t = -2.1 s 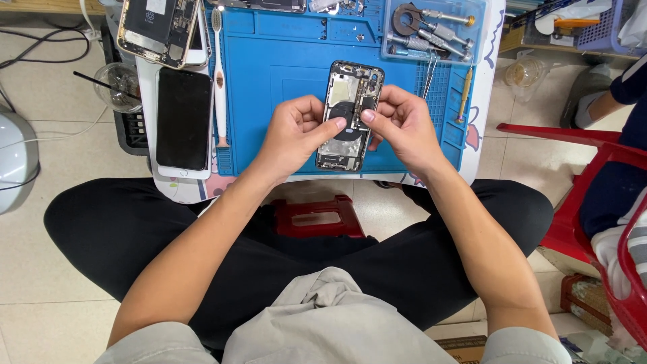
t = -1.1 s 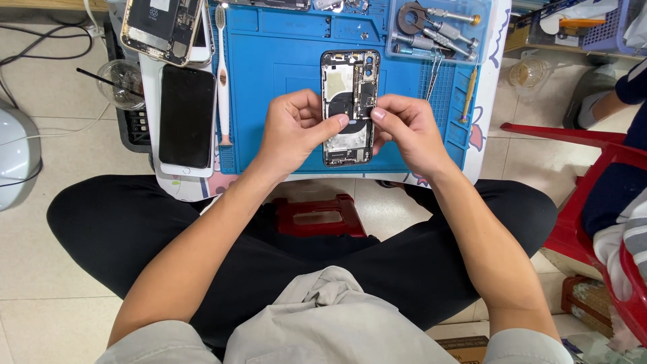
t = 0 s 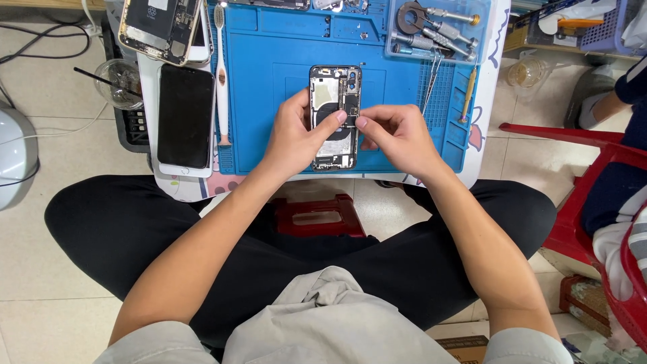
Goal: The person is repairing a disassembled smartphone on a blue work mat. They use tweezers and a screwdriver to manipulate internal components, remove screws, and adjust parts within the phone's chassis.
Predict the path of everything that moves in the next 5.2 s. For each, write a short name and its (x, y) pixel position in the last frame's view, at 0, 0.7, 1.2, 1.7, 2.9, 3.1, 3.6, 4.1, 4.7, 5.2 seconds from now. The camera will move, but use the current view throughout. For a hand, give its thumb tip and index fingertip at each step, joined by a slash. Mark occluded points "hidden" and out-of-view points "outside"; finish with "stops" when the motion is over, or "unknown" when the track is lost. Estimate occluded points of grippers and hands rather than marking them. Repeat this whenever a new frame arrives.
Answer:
opened black phone chassis: (335, 117) (331, 121) (352, 91) (345, 98) (347, 94) (347, 93) (350, 92) (350, 94) (337, 91) (332, 94)
gray-handled precision screwdriver: (449, 31) (449, 31) (449, 31) (449, 31) (449, 32) (451, 28) (461, 7) (361, 75) (334, 85) (330, 83)
left hand: (345, 112)/(339, 102) (336, 113)/(329, 104) (324, 98)/(302, 70) (301, 107)/(305, 90) (306, 100)/(308, 88) (305, 101)/(307, 89) (305, 101)/(316, 72) (293, 104)/(324, 66) (302, 100)/(322, 72) (307, 95)/(322, 72)
right hand: (360, 121)/(349, 121) (402, 86)/(405, 86) (371, 105)/(366, 106) (377, 100)/(372, 100) (455, 30)/(459, 24) (454, 34)/(460, 19) (482, 2)/(480, 2) (369, 57)/(368, 70) (326, 79)/(334, 86) (323, 80)/(331, 85)

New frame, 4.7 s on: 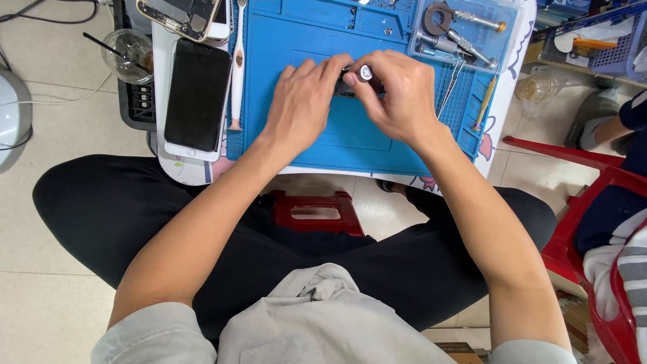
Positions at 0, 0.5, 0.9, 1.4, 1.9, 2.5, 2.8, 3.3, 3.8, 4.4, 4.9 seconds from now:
left hand: (321, 90)/(347, 62) (327, 85)/(347, 63) (323, 88)/(345, 63) (320, 90)/(341, 62) (311, 94)/(332, 75) (312, 94)/(335, 62) (312, 93)/(335, 72) (313, 92)/(335, 68) (314, 94)/(334, 76) stops
right hand: (353, 70)/(359, 78) (349, 70)/(357, 77) (350, 69)/(357, 74) (346, 69)/(349, 68) (345, 56)/(336, 55) (354, 69)/(338, 59) (352, 71)/(341, 66) (349, 67)/(337, 63) (344, 67)/(334, 64) (353, 75)/(340, 67) (349, 69)/(338, 68)

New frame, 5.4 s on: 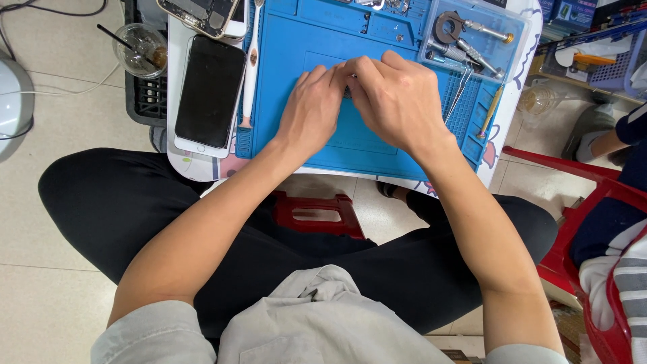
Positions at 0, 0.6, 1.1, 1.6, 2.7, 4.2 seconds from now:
opened black phone chassis: (365, 88) (367, 90) (375, 92) (382, 94) stops
gray-handled precision screwdriver: hidden hidden (403, 91) (489, 35) (480, 39) (480, 39)
curved metal tweezers: (458, 93) (458, 93) (458, 93) (458, 93) (458, 102) (386, 143)
left hand: (330, 93)/(346, 82) (333, 91)/(354, 68) (331, 95)/(359, 66) (357, 121)/(361, 75) (351, 130)/(360, 71) (347, 118)/(361, 72)
right hand: (359, 72)/(359, 74) (378, 69)/(363, 69) (425, 68)/(411, 65) (501, 46)/(496, 31) (452, 100)/(455, 87) (367, 139)/(366, 137)

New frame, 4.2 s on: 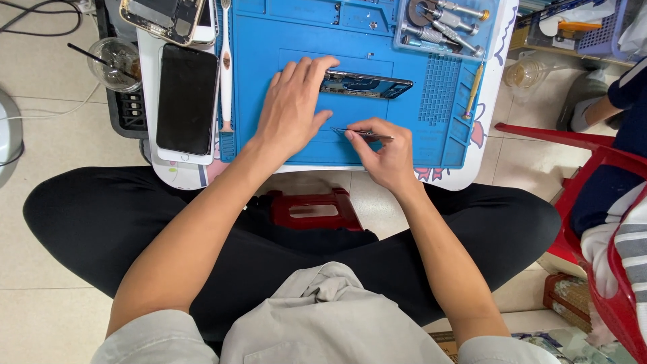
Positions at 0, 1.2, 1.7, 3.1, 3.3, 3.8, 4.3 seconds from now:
curved metal tweezers: (364, 134) (376, 133) (478, 91) (444, 118) (439, 120) (436, 111) (436, 111)
left hand: (327, 113)/(334, 65) (328, 113)/(334, 67) (330, 112)/(335, 70) (317, 93)/(330, 73) (316, 95)/(330, 73) (315, 99)/(326, 78) (320, 99)/(326, 79)
right hand: (348, 132)/(347, 130) (359, 131)/(357, 129) (462, 80)/(459, 77) (441, 111)/(433, 105) (439, 121)/(428, 109) (467, 74)/(460, 65) (460, 22)/(463, 15)

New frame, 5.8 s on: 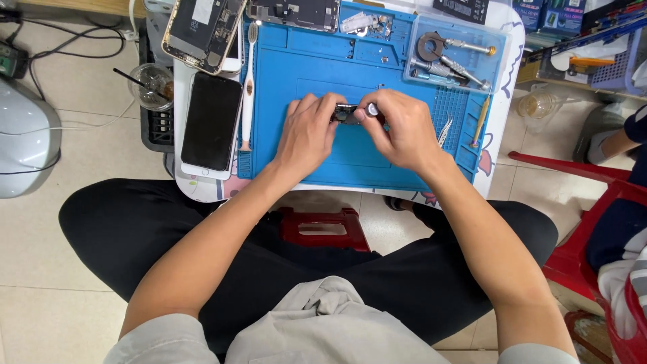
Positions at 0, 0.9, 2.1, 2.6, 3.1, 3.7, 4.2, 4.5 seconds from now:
right hand: (361, 106)/(362, 110) (355, 106)/(358, 110) (351, 105)/(353, 109) (347, 104)/(348, 107) (355, 101)/(342, 98) (356, 100)/(345, 100) (349, 99)/(345, 98) (350, 103)/(342, 100)

